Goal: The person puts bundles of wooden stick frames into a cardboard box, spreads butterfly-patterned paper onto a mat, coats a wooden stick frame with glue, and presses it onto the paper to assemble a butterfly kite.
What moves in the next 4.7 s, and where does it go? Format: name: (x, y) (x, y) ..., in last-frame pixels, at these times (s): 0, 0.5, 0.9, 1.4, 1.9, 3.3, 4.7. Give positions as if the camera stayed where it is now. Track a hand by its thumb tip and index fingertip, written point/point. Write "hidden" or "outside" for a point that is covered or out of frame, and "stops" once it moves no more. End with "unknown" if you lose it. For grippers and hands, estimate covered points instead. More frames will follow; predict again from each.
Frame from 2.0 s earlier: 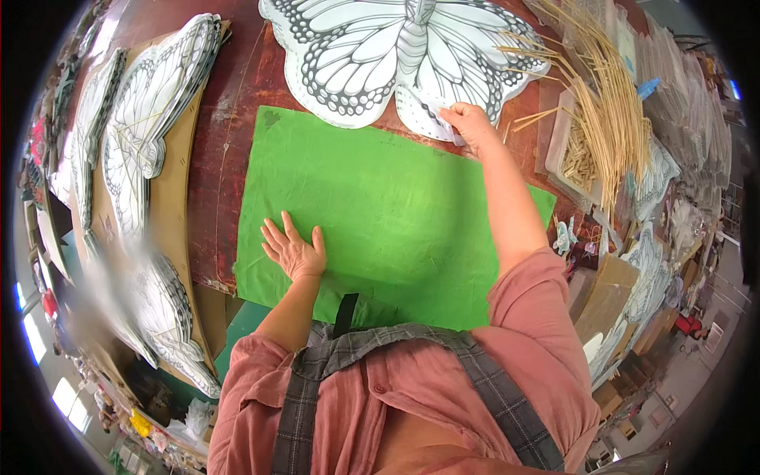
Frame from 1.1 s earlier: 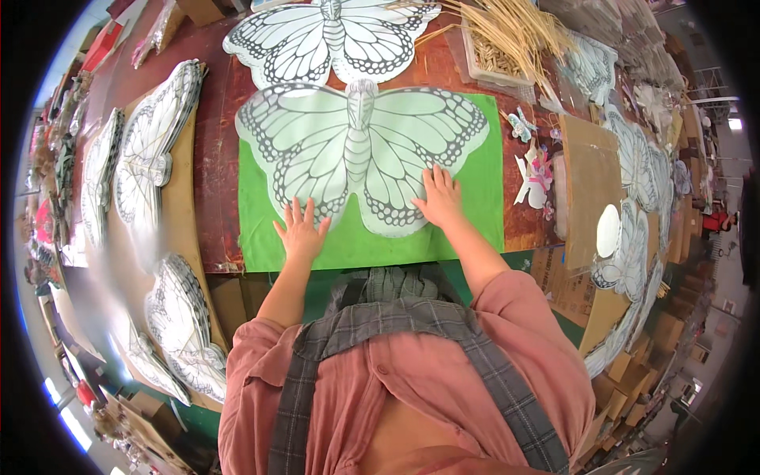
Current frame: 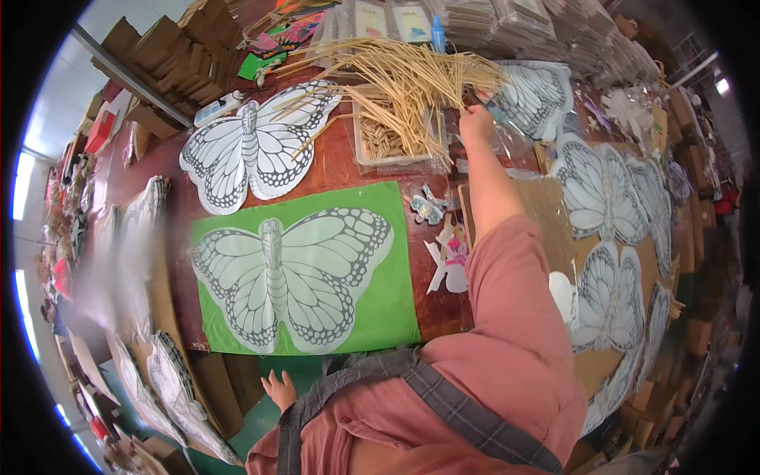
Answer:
wooden stick frame: (457, 89) (463, 95) (469, 82) (431, 183) (441, 314) (438, 299) (472, 295)
left hand: (284, 374)/(271, 370) (284, 383)/(275, 383) (281, 369)/(273, 368) (290, 285)/(251, 266) (339, 336)/(341, 322) (345, 315)/(353, 302) (355, 317)/(365, 300)
right hand: (464, 111)/(468, 114) (474, 122)/(477, 122) (475, 102)/(475, 103) (472, 212)/(473, 216) (512, 333)/(514, 322) (439, 348)/(475, 319) (473, 339)/(503, 318)

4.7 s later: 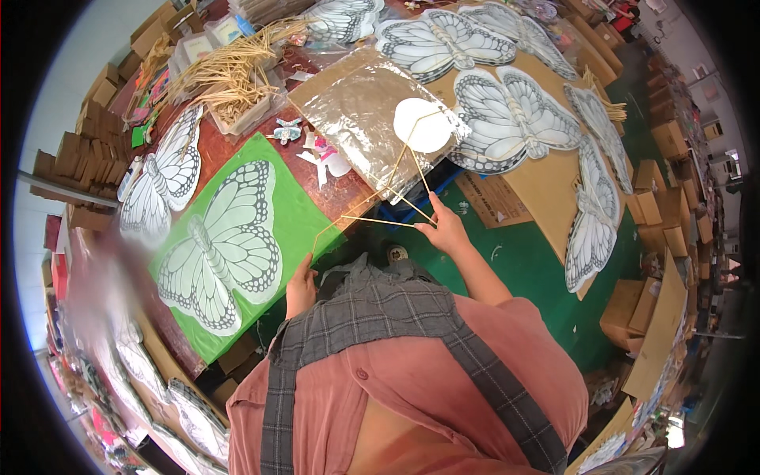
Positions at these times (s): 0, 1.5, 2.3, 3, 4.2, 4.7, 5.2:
wooden stick frame: (389, 190) (421, 150) (436, 134) (449, 128) (541, 129) (451, 119) (439, 103)
left hand: (310, 273)/(309, 255) (322, 255)/(321, 243) (317, 264)/(314, 257) (311, 302)/(307, 297) (350, 239)/(351, 235) (454, 160)/(461, 160) (424, 154)/(426, 161)
right hand: (419, 227)/(434, 193) (452, 192)/(465, 168) (460, 181)/(473, 163) (488, 173)/(504, 159) (544, 172)/(564, 170) (466, 163)/(487, 148) (475, 96)/(471, 86)

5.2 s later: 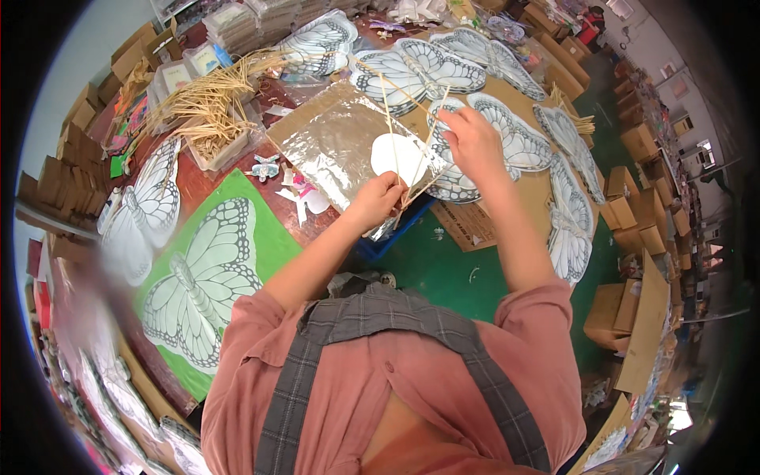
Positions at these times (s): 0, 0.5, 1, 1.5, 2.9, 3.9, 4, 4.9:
wooden stick frame: (416, 137) (416, 138) (406, 156) (397, 163) (431, 154) (220, 277) (218, 275) (225, 295)
left hand: (401, 187)/(404, 194) (393, 187)/(396, 189) (304, 316)/(302, 315) (319, 379)/(321, 381) (332, 382)/(332, 384) (276, 351)/(274, 351) (271, 348)/(268, 347) (268, 319)/(266, 322)
right hand: (451, 129)/(448, 118) (441, 133)/(438, 130) (418, 147)/(418, 144) (411, 151)/(411, 147) (442, 140)/(441, 137) (221, 240)/(220, 243) (219, 245)/(218, 247) (216, 263)/(218, 265)

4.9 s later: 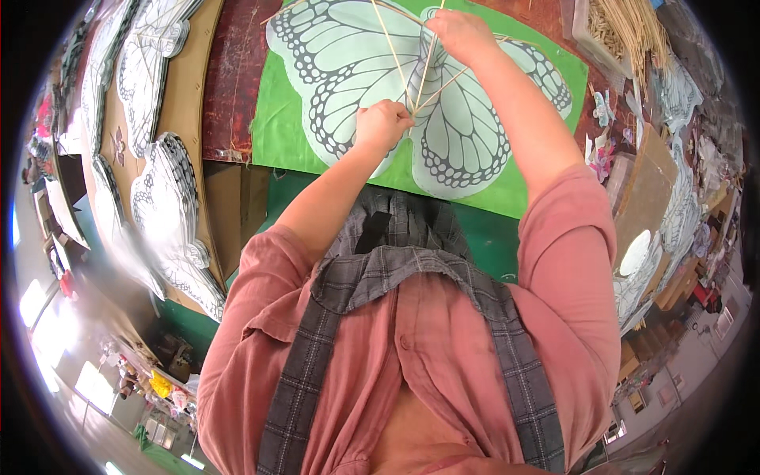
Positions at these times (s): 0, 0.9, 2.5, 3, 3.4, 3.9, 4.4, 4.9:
wooden stick frame: (424, 69) (428, 63) (432, 59) (435, 51) (433, 37) stops
left hand: (411, 124)/(403, 122) (409, 127)/(402, 125) (408, 126)/(411, 98) (396, 123)/(416, 102) (379, 122)/(397, 99) (368, 103)/(387, 81) (347, 117)/(364, 89) (401, 96)/(396, 58)
right hand: (442, 31)/(438, 33) (441, 37)/(437, 38) (440, 53)/(437, 41) (427, 50)/(437, 26) (435, 53)/(461, 28) (481, 57)/(517, 51) (389, 80)/(418, 52) (419, 122)/(451, 89)

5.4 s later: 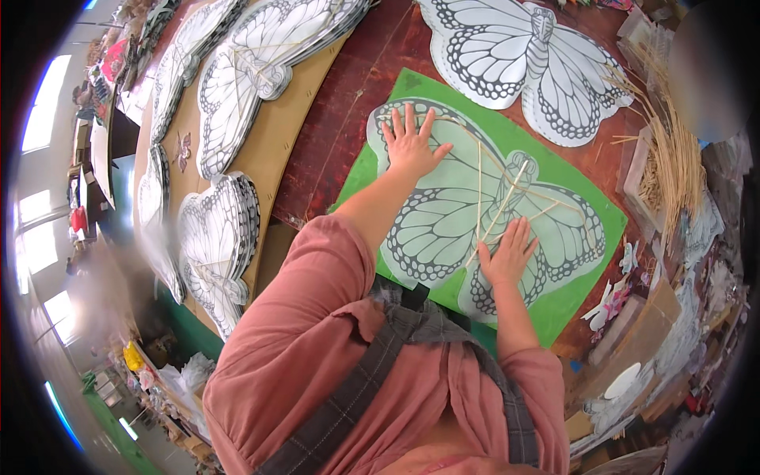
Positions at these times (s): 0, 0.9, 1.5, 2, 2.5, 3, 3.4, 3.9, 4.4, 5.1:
butterfly-patterned paper sheet: (495, 214) (495, 214) (495, 214) (490, 201) (480, 209) (480, 223) (476, 257) (549, 349) (544, 460) (577, 453)
wooden stick frame: (505, 199) (505, 199) (505, 199) (502, 189) (495, 200) (491, 216) (482, 261) (577, 431) outside (578, 470)
left hand: (449, 148)/(431, 112) (455, 197)/(464, 146) (431, 215)/(441, 168) (380, 127)/(381, 104) (384, 124)/(386, 101) (423, 107)/(448, 82) (425, 120)/(435, 115) (483, 107)/(486, 106) (611, 296)/(615, 301) (650, 366)/(652, 371)
right hand: (482, 244)/(518, 221) (488, 173)/(503, 151) (492, 158)/(498, 142) (546, 177)/(547, 173) (546, 197)/(548, 186) (585, 236)/(588, 226) (576, 286)/(585, 273) (553, 356)/(560, 357) (521, 439)/(522, 439) (536, 450)/(538, 451)

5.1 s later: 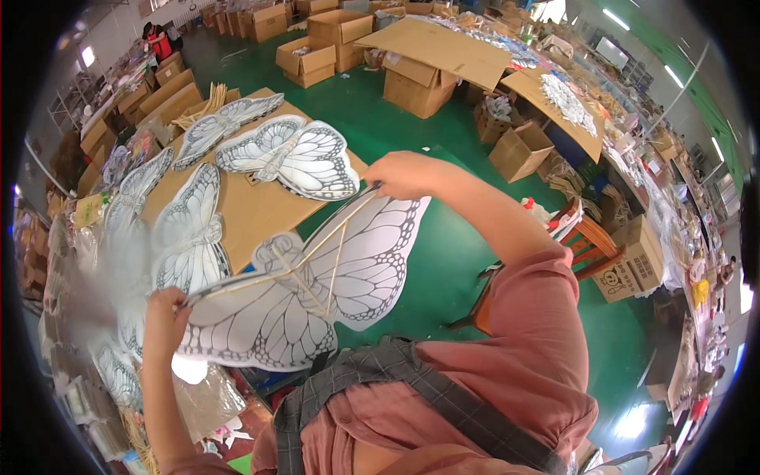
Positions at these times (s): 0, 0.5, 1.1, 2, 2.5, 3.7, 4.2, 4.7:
butterfly-patterned paper sheet: (304, 285) (223, 228) (189, 193) (110, 186) (125, 197) (136, 201) stops
wooden stick frame: (299, 281) (242, 223) (197, 194) (115, 179) (147, 199) hidden hidden hidden
left hand: (182, 310)/(178, 305) (146, 257)/(137, 252) (128, 249)/(123, 245) (69, 225)/(66, 225) (124, 255)/(123, 252) (183, 269)/(173, 265) (313, 356)/(306, 359) (389, 359)/(379, 368)
right hand: (381, 198)/(378, 189) (322, 130)/(321, 121) (236, 107)/(233, 104) (149, 103)/(148, 99) (185, 150)/(176, 149) (231, 197)/(236, 197) (308, 195)/(323, 206) (331, 211)/(337, 208)

